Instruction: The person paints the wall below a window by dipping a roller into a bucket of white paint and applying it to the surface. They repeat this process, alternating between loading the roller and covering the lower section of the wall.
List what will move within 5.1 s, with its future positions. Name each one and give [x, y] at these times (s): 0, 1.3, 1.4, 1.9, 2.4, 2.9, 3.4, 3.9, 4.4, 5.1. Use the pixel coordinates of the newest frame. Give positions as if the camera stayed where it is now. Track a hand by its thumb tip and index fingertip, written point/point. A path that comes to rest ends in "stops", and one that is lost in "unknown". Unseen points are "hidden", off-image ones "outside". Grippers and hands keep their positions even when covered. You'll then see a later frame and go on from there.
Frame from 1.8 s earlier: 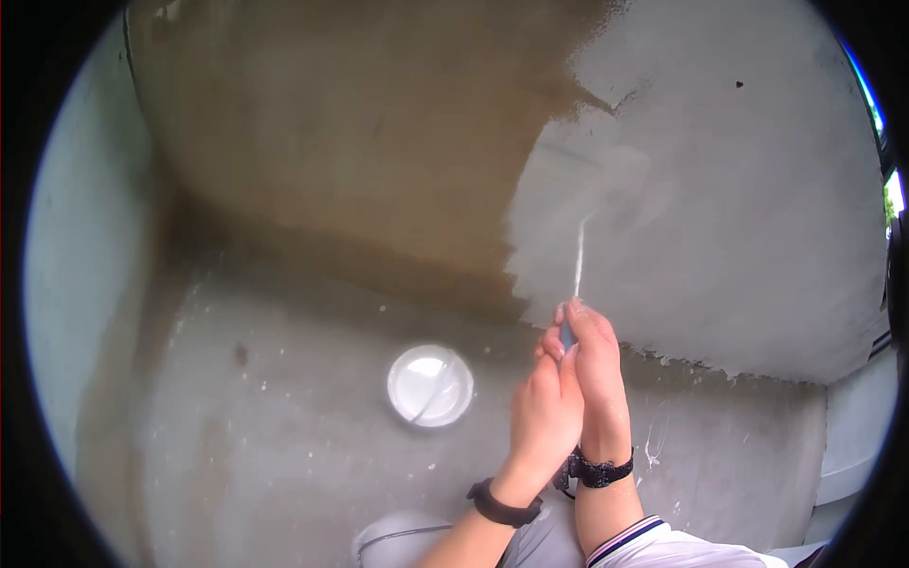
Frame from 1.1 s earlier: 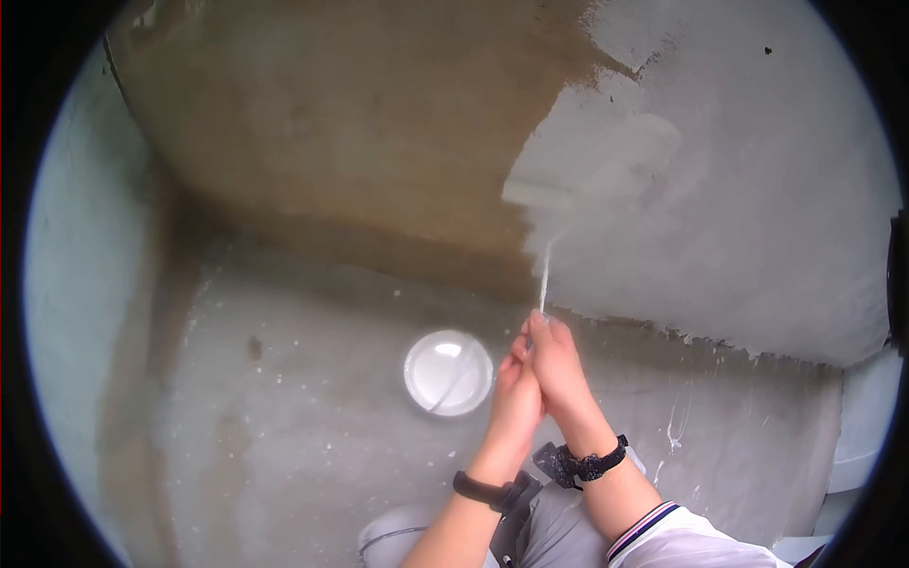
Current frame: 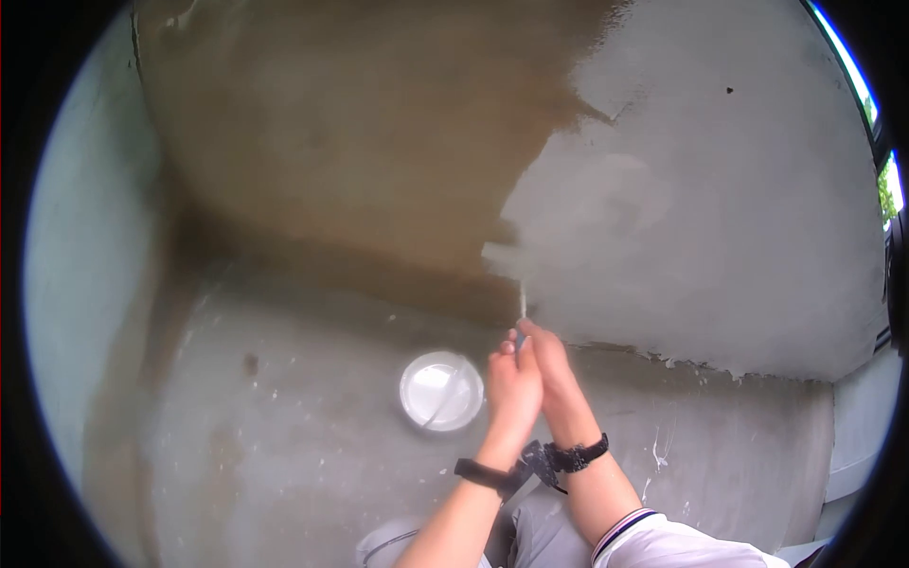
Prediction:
small paint roller with blue handle: [521, 290] [544, 267] [544, 267] [522, 301] [536, 305] [527, 315] [558, 310] [545, 323] [550, 332] [602, 284]
left hand: [519, 341]/[523, 357] [542, 345]/[545, 354] [543, 344]/[545, 359] [528, 336]/[527, 351] [545, 337]/[539, 346] [535, 334]/[528, 340] [568, 342]/[557, 347] [546, 339]/[545, 351] [553, 338]/[551, 349] [599, 345]/[596, 360]
right hand: [527, 317]/[514, 335] [547, 315]/[531, 335] [548, 316]/[532, 335] [527, 327]/[521, 338] [542, 326]/[539, 335] [531, 328]/[528, 335] [567, 328]/[560, 335] [540, 332]/[537, 337] [550, 334]/[546, 336] [597, 324]/[586, 335]

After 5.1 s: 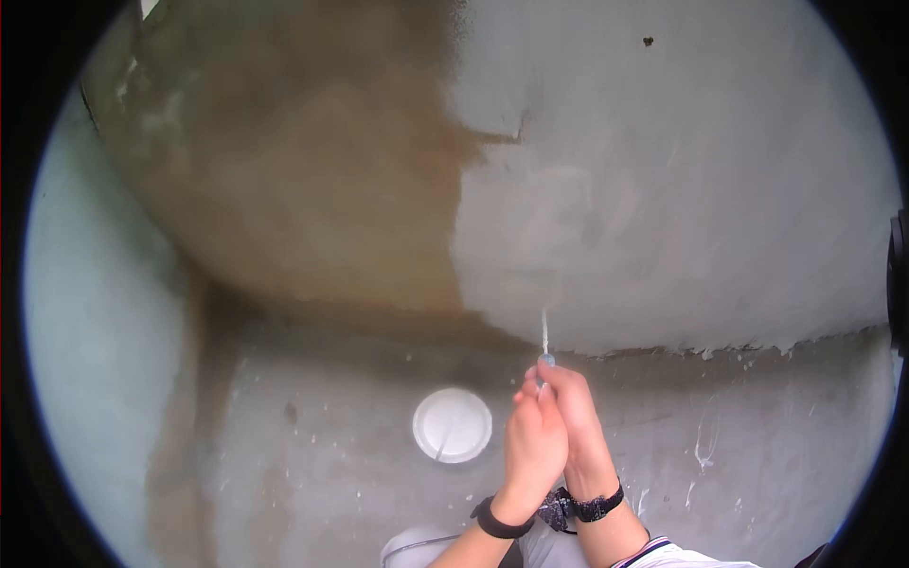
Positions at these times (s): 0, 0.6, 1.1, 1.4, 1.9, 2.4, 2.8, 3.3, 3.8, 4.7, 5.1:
small paint roller with blue handle: [545, 321] [537, 294] [521, 233] [522, 303] [582, 259] [585, 327] [616, 246] [583, 336] [681, 248] [621, 315] [622, 188]
left hand: [542, 388]/[551, 399] [548, 404]/[553, 401] [512, 367]/[521, 347] [528, 395]/[537, 385] [574, 366]/[584, 365] [599, 394]/[599, 388] [613, 363]/[615, 341] [594, 399]/[596, 403] [653, 367]/[643, 362] [642, 394]/[633, 386] [597, 353]/[600, 326]
right hand: [544, 364]/[532, 378] [549, 361]/[532, 378] [513, 315]/[504, 341] [518, 367]/[514, 386] [583, 336]/[566, 358] [594, 368]/[584, 387] [615, 324]/[600, 349] [592, 377]/[583, 394] [671, 325]/[648, 347] [633, 360]/[621, 382] [621, 270]/[591, 301]

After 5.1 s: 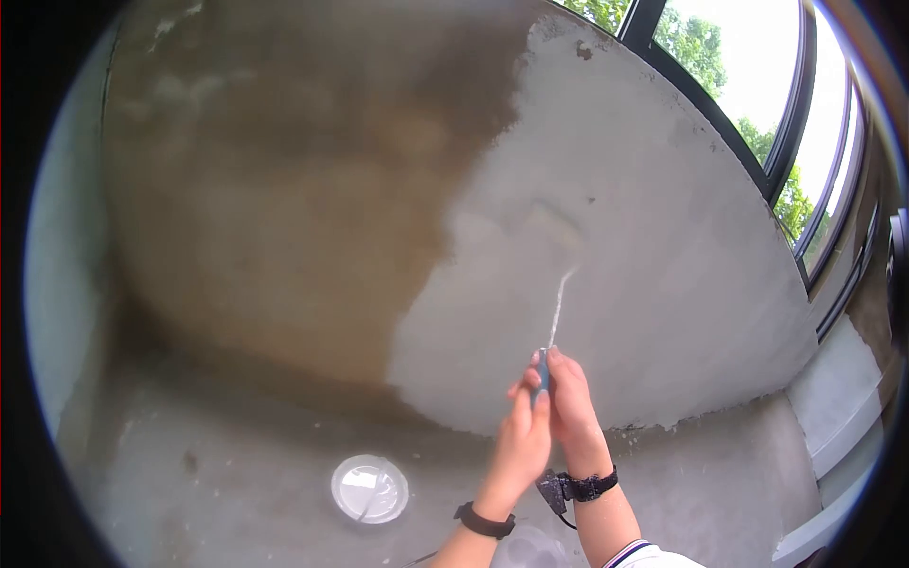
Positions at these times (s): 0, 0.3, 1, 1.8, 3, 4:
small paint roller with blue handle: [561, 294] [511, 338] [495, 268] [485, 245] [457, 389] [414, 496]
left hand: [541, 396]/[537, 382] [503, 440]/[489, 434] [350, 433]/[323, 417] [321, 436]/[279, 399] [270, 404]/[261, 418] [225, 439]/[222, 413]
right hand: [555, 345]/[534, 364] [506, 383]/[486, 405] [499, 333]/[488, 352] [479, 307]/[476, 335] [471, 427]/[469, 448] [437, 504]/[455, 510]

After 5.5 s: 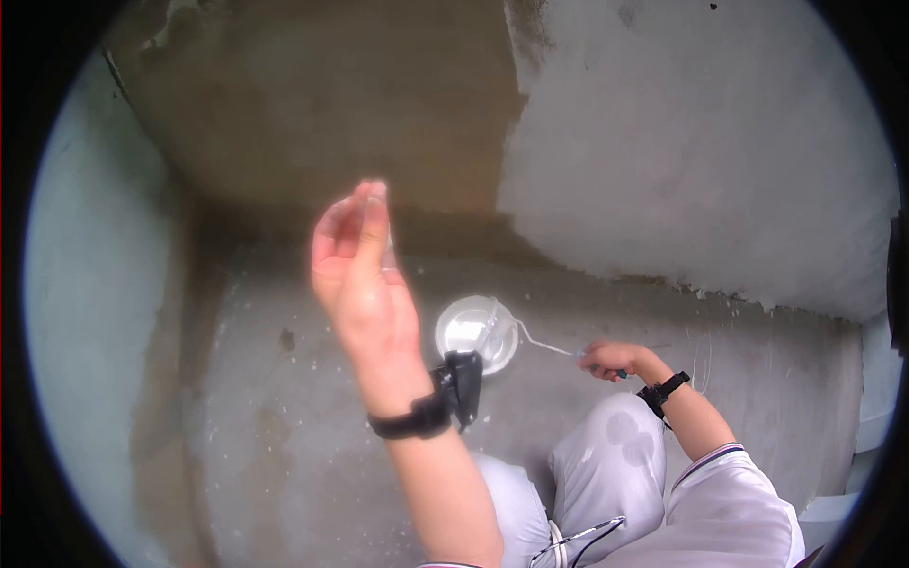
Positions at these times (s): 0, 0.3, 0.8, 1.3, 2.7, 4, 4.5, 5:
small paint roller with blue handle: [531, 341] [537, 341] [619, 252] outside [549, 178] [529, 233] [511, 204] [529, 242]
left hand: [375, 205]/[352, 199] [385, 225]/[359, 208] [349, 258]/[320, 249] [301, 307]/[276, 296] [301, 277]/[305, 262] [303, 292]/[289, 276] [345, 271]/[333, 257] [286, 279]/[272, 270]
right hand: [576, 363]/[591, 370] [581, 365]/[595, 371] [656, 303]/[656, 333] [643, 54]/[635, 89] [544, 244]/[543, 264] [529, 273]/[520, 296] [517, 256]/[511, 274] [551, 283]/[562, 293]

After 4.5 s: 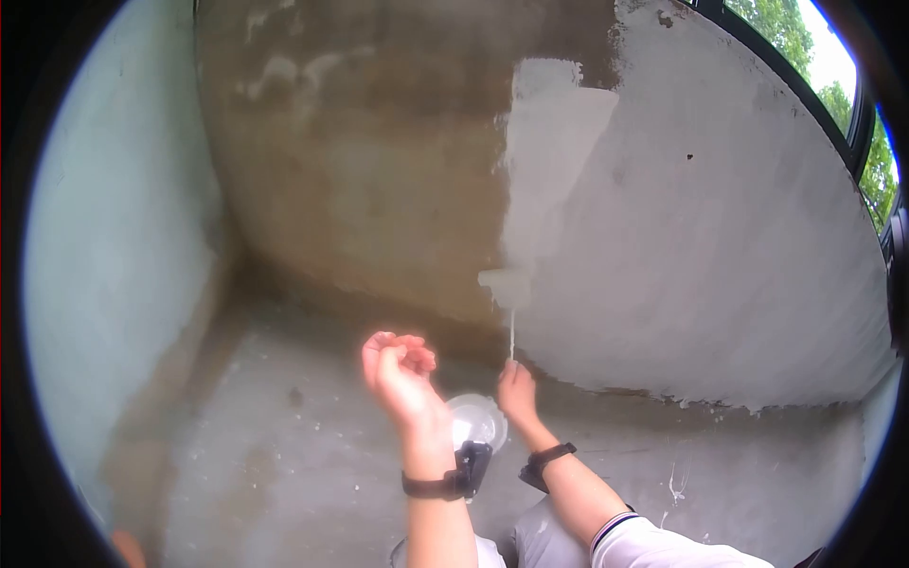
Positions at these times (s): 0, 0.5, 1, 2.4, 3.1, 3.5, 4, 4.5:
small paint roller with blue handle: [511, 321] [523, 354] [489, 336] [527, 328] [559, 341] [539, 329] [513, 299] [494, 295]
left hand: [399, 347]/[393, 337] [368, 342]/[358, 334] [332, 344]/[322, 341] [404, 319]/[397, 314] [392, 339]/[383, 332] [416, 292]/[406, 285] [410, 264]/[401, 259] [372, 312]/[365, 306]
right hand: [511, 362]/[505, 376] [536, 387]/[546, 397] [511, 369]/[523, 376] [558, 363]/[567, 370] [588, 366]/[596, 369] [568, 357]/[577, 360] [547, 331]/[557, 338] [530, 319]/[542, 323]

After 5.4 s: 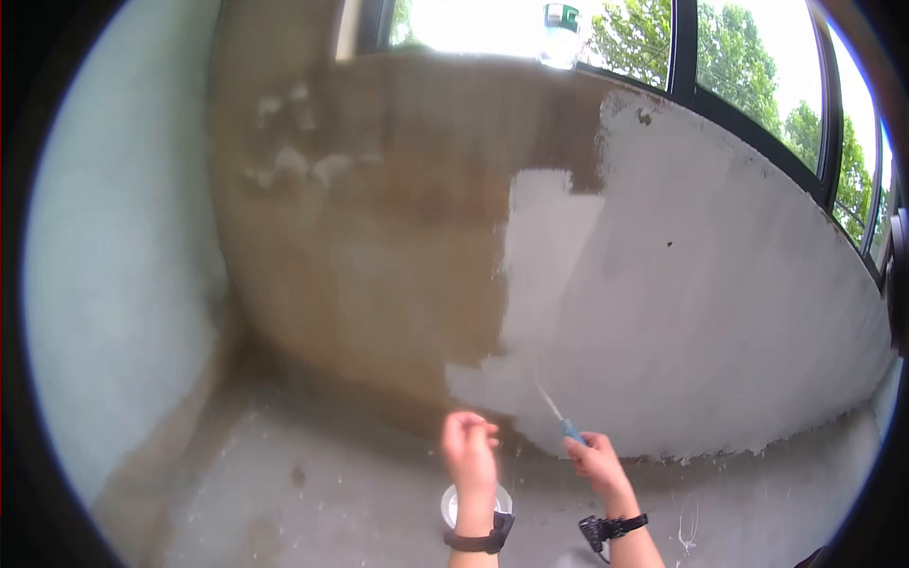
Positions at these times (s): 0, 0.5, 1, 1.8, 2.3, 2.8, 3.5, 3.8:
small paint roller with blue handle: [543, 392] [533, 390] [492, 387] [538, 394] [522, 393] [584, 394] [578, 403] [613, 405]
left hand: [479, 426]/[479, 420] [536, 448]/[529, 443] [538, 456]/[521, 439] [581, 436]/[575, 435] [564, 423]/[567, 426] [620, 424]/[633, 434] [618, 433]/[624, 440] [651, 435]/[654, 446]
right hand: [567, 440]/[569, 451] [562, 439]/[562, 432] [511, 444]/[517, 421] [573, 439]/[578, 424] [565, 427]/[567, 417] [627, 429]/[632, 431] [622, 442]/[626, 441] [654, 445]/[659, 446]

